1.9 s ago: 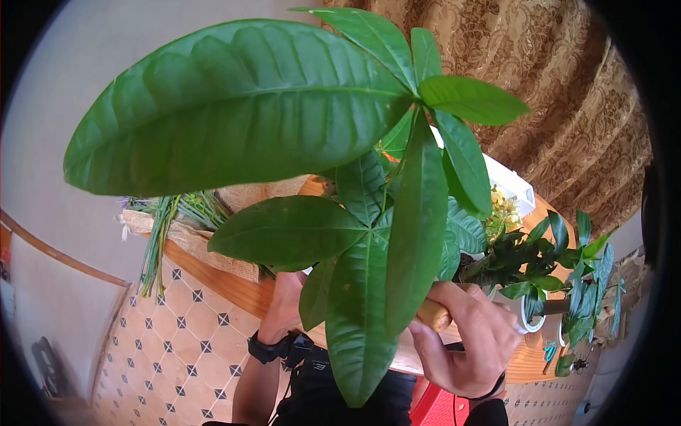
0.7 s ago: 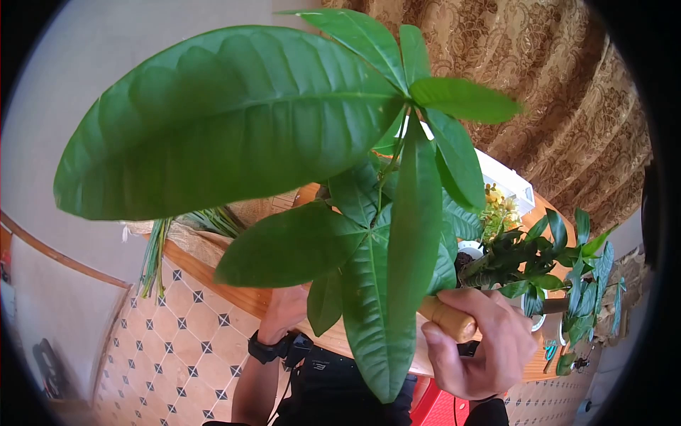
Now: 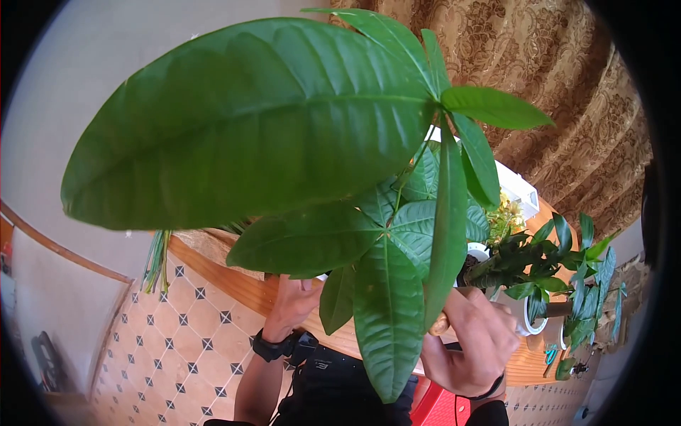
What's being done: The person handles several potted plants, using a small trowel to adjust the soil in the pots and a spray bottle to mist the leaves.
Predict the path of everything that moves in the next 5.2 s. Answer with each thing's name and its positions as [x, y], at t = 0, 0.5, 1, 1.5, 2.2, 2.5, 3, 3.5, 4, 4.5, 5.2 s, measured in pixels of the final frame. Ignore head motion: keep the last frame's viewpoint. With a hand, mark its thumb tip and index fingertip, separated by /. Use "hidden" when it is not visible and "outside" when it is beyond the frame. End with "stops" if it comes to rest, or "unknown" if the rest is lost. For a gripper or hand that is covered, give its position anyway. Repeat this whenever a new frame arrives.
small trowel with wooden handle: [436, 322] [442, 317] [448, 316] [441, 309] [458, 315] [460, 310] [464, 302] [481, 309] hidden hidden [455, 294]
left hand: [332, 283]/[326, 247] [329, 281]/[328, 258] [330, 284]/[330, 261] [333, 293]/[331, 258] [334, 293]/[321, 264] [338, 294]/[326, 262] [338, 301]/[329, 265] [355, 291]/[323, 227] [356, 298]/[322, 221] [361, 302]/[329, 220] [345, 287]/[328, 221]
right hand: [422, 323]/[429, 287] [427, 316]/[437, 282] [428, 313]/[440, 282] [423, 308]/[436, 280] [432, 311]/[447, 276] [430, 312]/[441, 280] [439, 310]/[469, 276] [446, 313]/[468, 276] [445, 310]/[461, 282] [479, 299]/[498, 265] [442, 304]/[450, 273]

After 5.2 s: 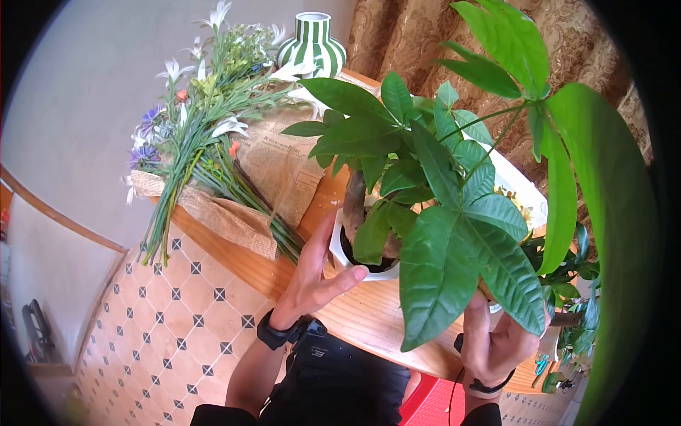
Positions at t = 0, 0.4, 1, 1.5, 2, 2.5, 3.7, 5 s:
small trowel with wooden handle: [485, 290] [483, 289] [485, 292] [487, 295] [501, 305] [511, 308] [524, 328] hidden
left hand: [369, 274]/[352, 203] [370, 273]/[355, 205] [370, 274]/[353, 205] [371, 280]/[352, 205] [377, 293]/[352, 206] [381, 297]/[347, 201] [372, 285]/[352, 207] [364, 271]/[359, 215]
right hand: [471, 299]/[483, 268] [470, 300]/[485, 268] [464, 304]/[479, 276] [469, 316]/[482, 283] [468, 304]/[498, 273] [496, 315]/[518, 277] [505, 338]/[529, 296] [460, 317]/[492, 280]

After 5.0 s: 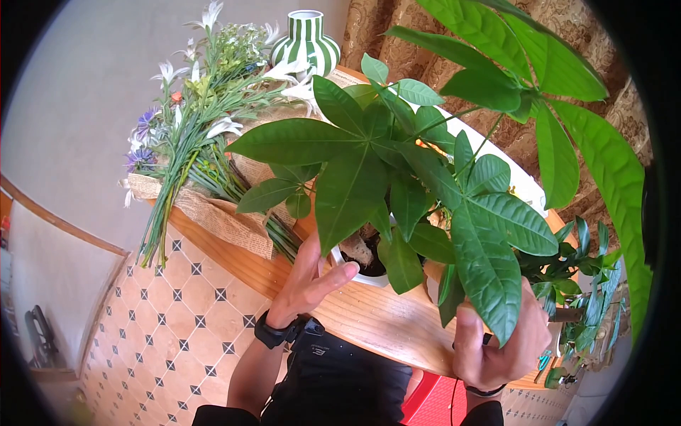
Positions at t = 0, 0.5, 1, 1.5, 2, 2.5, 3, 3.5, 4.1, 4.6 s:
small trowel with wooden handle: hidden hidden hidden hidden hidden [487, 316] [478, 312] [456, 294] [460, 290] [461, 287]
right hand: [457, 316]/[490, 277] [458, 317]/[489, 277] [462, 324]/[495, 279] [457, 311]/[490, 272] [463, 316]/[495, 278] [480, 335]/[523, 288] [504, 361]/[536, 312] [460, 322]/[500, 283] [454, 314]/[486, 277] [454, 306]/[480, 273]

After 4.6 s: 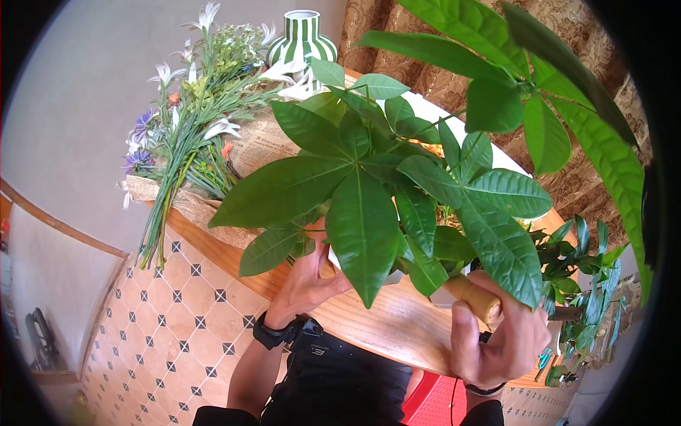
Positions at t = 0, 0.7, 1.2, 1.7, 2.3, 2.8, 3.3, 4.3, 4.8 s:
small trowel with wooden handle: [459, 288] [454, 290] [465, 303] [454, 295] [459, 289] [460, 288] [462, 285] [453, 301] [454, 297]
right hand: [452, 307]/[478, 273] [449, 312]/[468, 280] [464, 341]/[496, 296] [461, 326]/[494, 293] [460, 312]/[485, 279] [459, 311]/[486, 277] [461, 311]/[486, 277] [475, 348]/[511, 305] [449, 318]/[483, 289]

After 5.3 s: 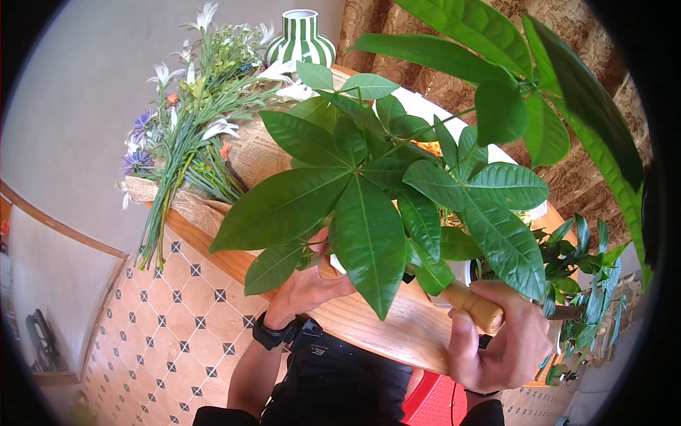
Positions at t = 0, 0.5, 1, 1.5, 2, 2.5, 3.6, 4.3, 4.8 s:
small trowel with wooden handle: [454, 294] [460, 290] [461, 284] [466, 285] [460, 290] [456, 294] [458, 314] [454, 295] [460, 290]
right hand: [458, 309]/[489, 282] [460, 311]/[488, 280] [460, 308]/[489, 276] [483, 313]/[505, 281] [456, 314]/[483, 282] [450, 312]/[473, 284] [488, 363]/[532, 317] [456, 313]/[491, 286] [460, 300]/[491, 281]

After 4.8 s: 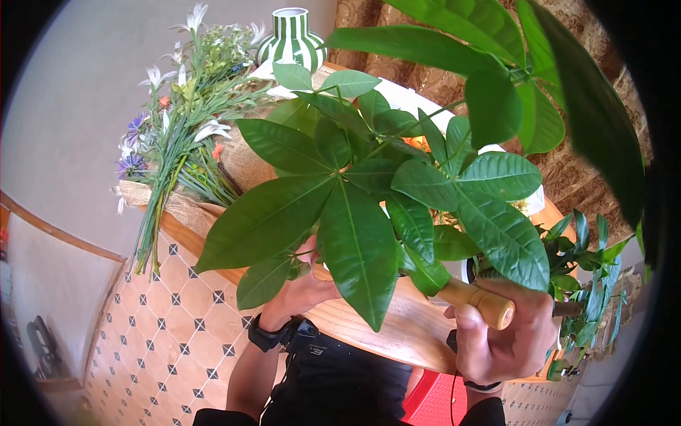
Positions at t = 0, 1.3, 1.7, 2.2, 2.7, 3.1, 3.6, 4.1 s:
money tree in white pot: [388, 204] [383, 206] [382, 206] [380, 206] [374, 208] [370, 213] [362, 215] [360, 214]
small trowel with wooden handle: [453, 291] [449, 291] [455, 291] [451, 294] [446, 297] [449, 297] [467, 300] [492, 311]
left hand: [357, 290]/[342, 232] [356, 283]/[346, 236] [355, 281]/[347, 242] [355, 279]/[350, 243] [352, 289]/[332, 234] [342, 289]/[323, 236] stops
right hand: [453, 301]/[486, 281] [449, 300]/[483, 279] [450, 299]/[489, 285] [442, 306]/[484, 293] [425, 317]/[477, 295] [436, 325]/[486, 297] [442, 324]/[498, 276] [437, 303]/[489, 257]

